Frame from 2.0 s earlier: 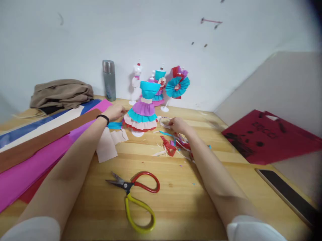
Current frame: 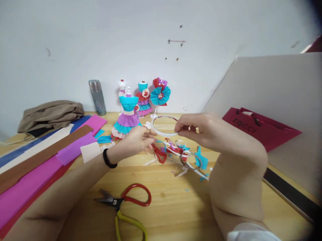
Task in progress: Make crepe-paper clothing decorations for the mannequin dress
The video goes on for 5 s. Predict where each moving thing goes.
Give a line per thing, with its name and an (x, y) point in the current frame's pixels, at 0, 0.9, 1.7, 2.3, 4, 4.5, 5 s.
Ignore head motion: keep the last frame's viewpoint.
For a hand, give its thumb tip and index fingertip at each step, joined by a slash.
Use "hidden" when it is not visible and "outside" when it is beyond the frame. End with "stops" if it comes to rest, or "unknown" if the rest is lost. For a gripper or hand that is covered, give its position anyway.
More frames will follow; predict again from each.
white double-sided tape roll: (166, 125) (164, 123) (158, 139) (144, 139) (144, 151) stops
left hand: (156, 142)/(159, 139) (156, 130)/(154, 130) (115, 162)/(124, 161) (150, 163)/(151, 169) (139, 159)/(140, 160) (140, 159)/(139, 164) (139, 158)/(137, 165)
right hand: (180, 131)/(179, 136) (177, 130)/(177, 132) (171, 143)/(172, 145) (159, 142)/(161, 150) (144, 155)/(147, 157) (142, 155)/(146, 160) (143, 154)/(147, 156)

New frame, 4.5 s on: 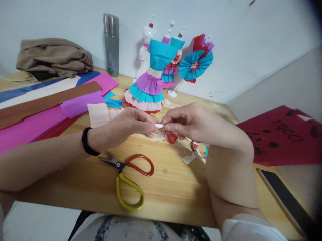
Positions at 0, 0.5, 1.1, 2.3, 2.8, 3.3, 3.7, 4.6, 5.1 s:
left hand: (158, 132)/(155, 137) (156, 130)/(153, 137) (155, 130)/(150, 137) (156, 130)/(150, 142) (157, 132)/(154, 140) (156, 133)/(154, 141) (152, 132)/(152, 140) stops
right hand: (161, 129)/(162, 135) (162, 128)/(165, 131) (161, 126)/(160, 131) (155, 134)/(159, 132) stops

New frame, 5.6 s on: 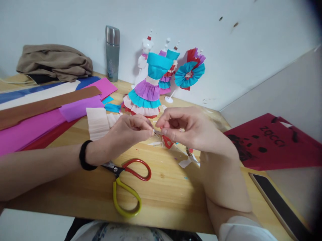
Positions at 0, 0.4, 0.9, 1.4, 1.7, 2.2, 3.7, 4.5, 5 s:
white double-sided tape roll: (159, 133) hidden hidden hidden hidden (156, 133) (155, 134) (158, 132) (157, 103)
left hand: (153, 133)/(151, 140) (152, 134)/(149, 140) (150, 131)/(147, 139) (150, 136)/(146, 141) (151, 136)/(149, 140) (154, 134)/(149, 140) (147, 132)/(145, 138) (151, 130)/(148, 137) (137, 95)/(134, 103)
right hand: (157, 133)/(159, 133) (158, 131)/(159, 137) (158, 129)/(157, 140) (157, 132)/(157, 142) (157, 132)/(158, 142) (159, 133)/(160, 141) (152, 132)/(159, 137) (169, 126)/(176, 129) (196, 109)/(197, 112)

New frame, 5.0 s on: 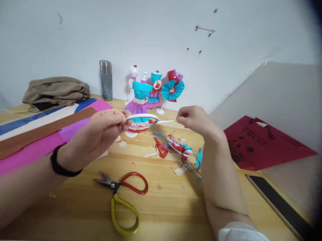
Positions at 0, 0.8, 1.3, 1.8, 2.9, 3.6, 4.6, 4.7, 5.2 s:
white double-sided tape roll: (141, 122) (132, 116) (126, 111) (97, 84) (178, 115) (143, 146) (134, 146) (135, 146) (133, 142)
scissors with red and yellow handles: (116, 187) (116, 187) (111, 185) (114, 183) (164, 167) (128, 186) (125, 184) stops
short white tape strip: (167, 122) (192, 151) (212, 176) stops
left hand: (125, 118)/(123, 125) (114, 109)/(111, 115) (99, 104)/(101, 111) (65, 84)/(51, 89) (154, 105)/(159, 112) (135, 143)/(132, 151) (123, 145)/(119, 149) (123, 146)/(119, 149) (123, 142)/(118, 145)
right hand: (180, 121)/(181, 123) (144, 184)/(141, 182) (122, 198)/(107, 186) (126, 187)/(105, 185) (151, 178)/(160, 173) (136, 187)/(127, 177) (141, 141)/(141, 154) (142, 141)/(141, 152) (146, 133)/(143, 142)

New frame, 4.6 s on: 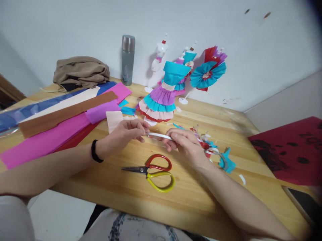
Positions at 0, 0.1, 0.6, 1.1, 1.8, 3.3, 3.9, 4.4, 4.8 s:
white double-sided tape roll: (159, 136) (160, 136) (158, 132) (155, 129) stops
scissors with red and yellow handles: (146, 171) (146, 171) (146, 171) (146, 171) (147, 171) (162, 146) (162, 145) stops
left hand: (147, 134)/(143, 137) (147, 135)/(143, 137) (147, 130)/(142, 132) (143, 125)/(139, 128) (145, 127)/(141, 130) (147, 130)/(143, 132) (149, 134)/(143, 135) (151, 138)/(142, 137) (149, 136)/(142, 138)
right hand: (169, 132)/(166, 145) (170, 132)/(166, 143) (173, 124)/(167, 133) (162, 131)/(161, 131) (161, 176)/(151, 171) (168, 137)/(150, 150) (164, 137)/(153, 150) stops

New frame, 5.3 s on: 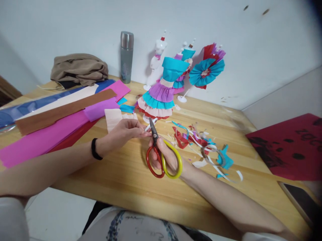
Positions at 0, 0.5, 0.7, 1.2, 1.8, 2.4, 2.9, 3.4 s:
white double-sided tape roll: (151, 126) (156, 126) (154, 127) (155, 128) (154, 128) (150, 121) (156, 143) (152, 144)
scissors with red and yellow handles: (155, 141) (152, 144) (152, 146) (153, 148) (153, 149) (150, 154) (141, 172) (138, 172)
left hand: (149, 133)/(142, 135) (146, 129)/(141, 130) (145, 127)/(139, 129) (146, 132)/(140, 134) (145, 129)/(140, 129) (140, 119)/(135, 122) (147, 145)/(142, 146) (145, 145)/(141, 146)
right hand: (158, 137)/(149, 145) (156, 143)/(144, 149) (158, 143)/(144, 152) (158, 144)/(146, 156) (157, 145)/(147, 161) (148, 157)/(142, 160) (149, 183)/(146, 173) (146, 180)/(147, 178)

